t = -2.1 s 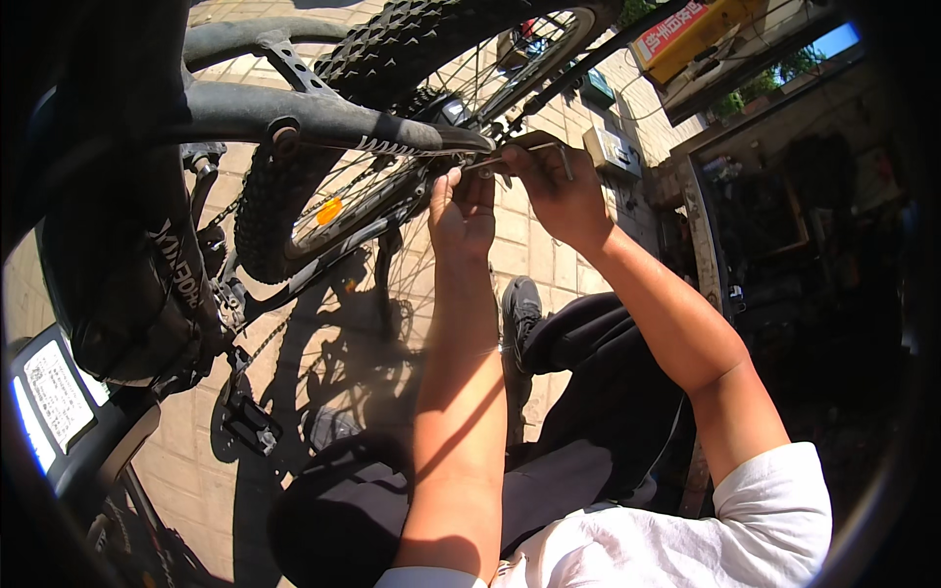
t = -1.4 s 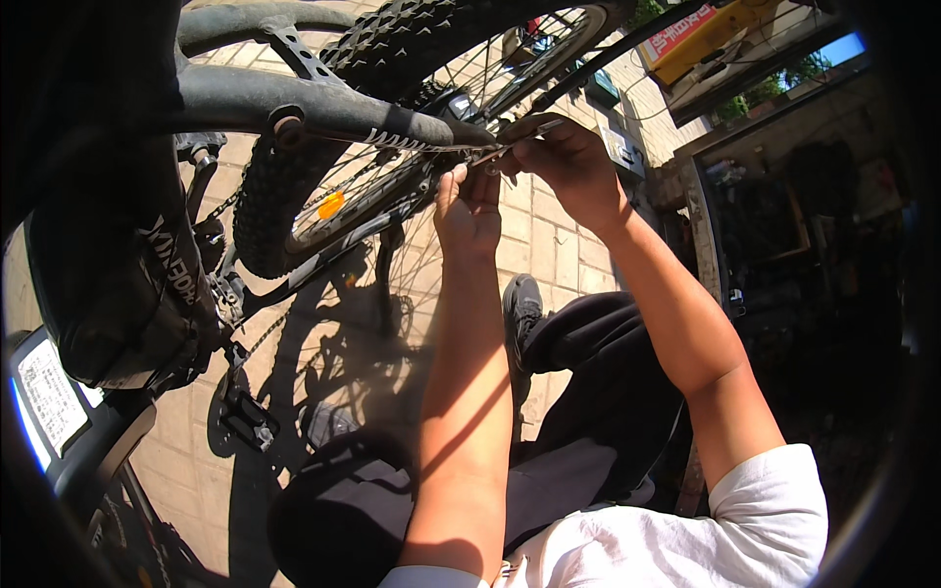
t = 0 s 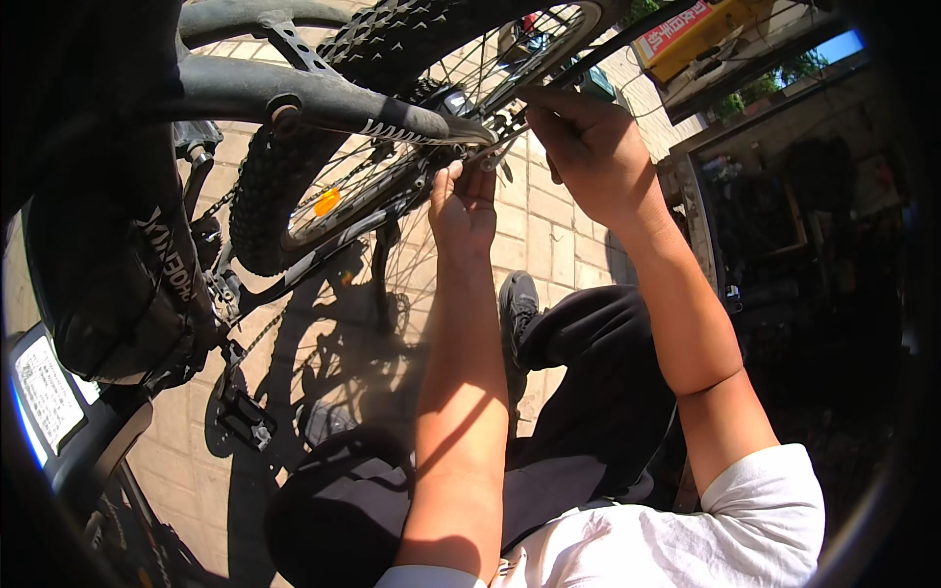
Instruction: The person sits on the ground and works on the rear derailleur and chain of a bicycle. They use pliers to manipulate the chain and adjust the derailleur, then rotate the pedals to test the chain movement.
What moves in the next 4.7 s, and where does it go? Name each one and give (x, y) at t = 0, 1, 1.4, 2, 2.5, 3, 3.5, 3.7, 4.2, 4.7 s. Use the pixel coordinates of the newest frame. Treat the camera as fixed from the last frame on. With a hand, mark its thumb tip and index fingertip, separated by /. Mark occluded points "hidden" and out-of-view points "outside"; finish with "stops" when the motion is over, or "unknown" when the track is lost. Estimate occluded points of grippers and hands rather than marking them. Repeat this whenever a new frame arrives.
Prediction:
left hand: (449, 168)/(459, 153) (452, 168)/(461, 152) (448, 166)/(460, 152) (479, 182)/(496, 172) (449, 184)/(447, 184) (444, 169)/(432, 162) (435, 167)/(417, 167) (433, 167)/(418, 164) (502, 129)/(456, 149) (531, 123)/(500, 118)
right hand: (536, 117)/(526, 102) (544, 130)/(537, 112) (531, 130)/(551, 133) (535, 126)/(555, 128) (540, 117)/(551, 137) (528, 128)/(532, 140) (521, 125)/(509, 122) (521, 126)/(510, 123) (536, 152)/(526, 141) (543, 112)/(495, 134)

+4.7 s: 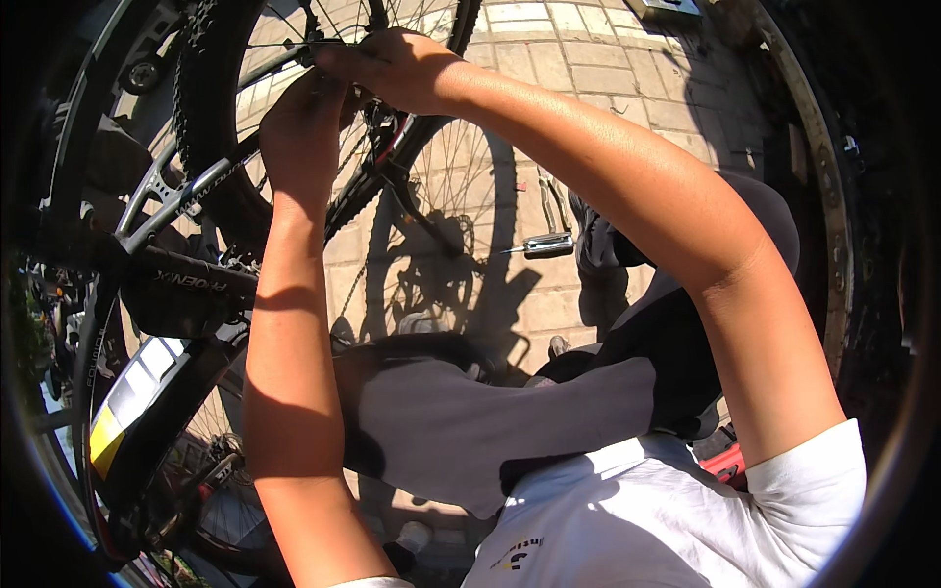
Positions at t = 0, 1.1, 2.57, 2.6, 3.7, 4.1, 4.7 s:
metal hex key: hidden (323, 104) (332, 124) (341, 136) (450, 144) (450, 135) (425, 101)
left hand: (335, 69)/(342, 69) (312, 69)/(325, 95) (298, 100)/(311, 135) (319, 117)/(330, 153) (402, 101)/(391, 94) (412, 103)/(389, 94) (402, 127)/(385, 110)
right hand: (316, 66)/(351, 81) (330, 90)/(331, 111) (353, 127)/(367, 130) (361, 132)/(376, 128) (436, 105)/(438, 107) (431, 102)/(432, 105) (410, 110)/(422, 101)

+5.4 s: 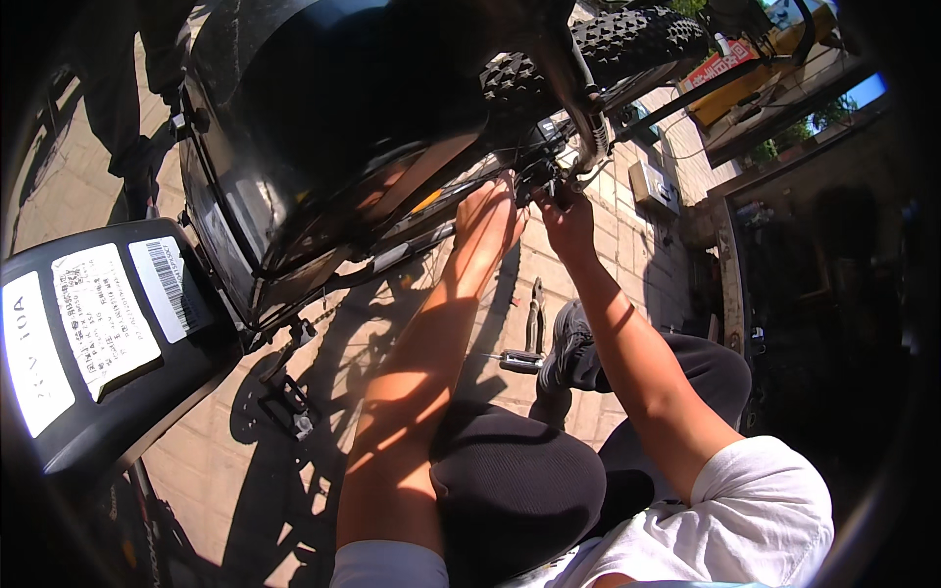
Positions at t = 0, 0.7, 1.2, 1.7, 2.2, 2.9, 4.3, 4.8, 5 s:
left hand: (522, 209)/(508, 190) (519, 207)/(508, 191) (524, 213)/(513, 174) (518, 212)/(508, 175) (524, 214)/(513, 184) (531, 213)/(522, 177) (534, 208)/(513, 184) (536, 210)/(513, 169) (536, 212)/(513, 180)

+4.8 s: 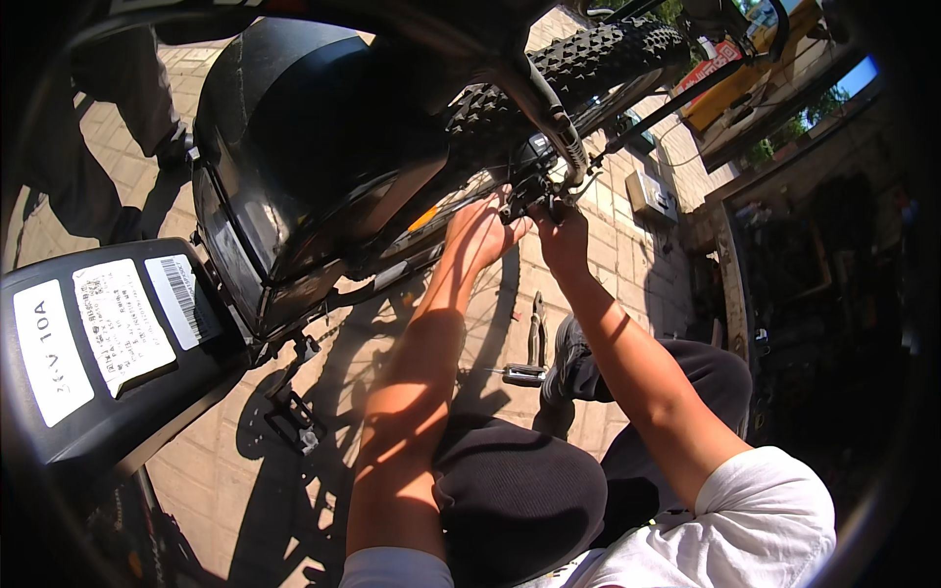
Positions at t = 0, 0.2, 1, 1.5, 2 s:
metal hex key: hidden hidden (496, 254) (527, 235) (516, 252)
left hand: (530, 222)/(507, 183) (531, 223)/(508, 194) (489, 258)/(480, 258) (460, 236)/(455, 235) (475, 235)/(468, 235)
right hand: (533, 206)/(538, 212) (533, 208)/(541, 213) (506, 260)/(500, 243) (537, 228)/(529, 234) (523, 246)/(515, 248)

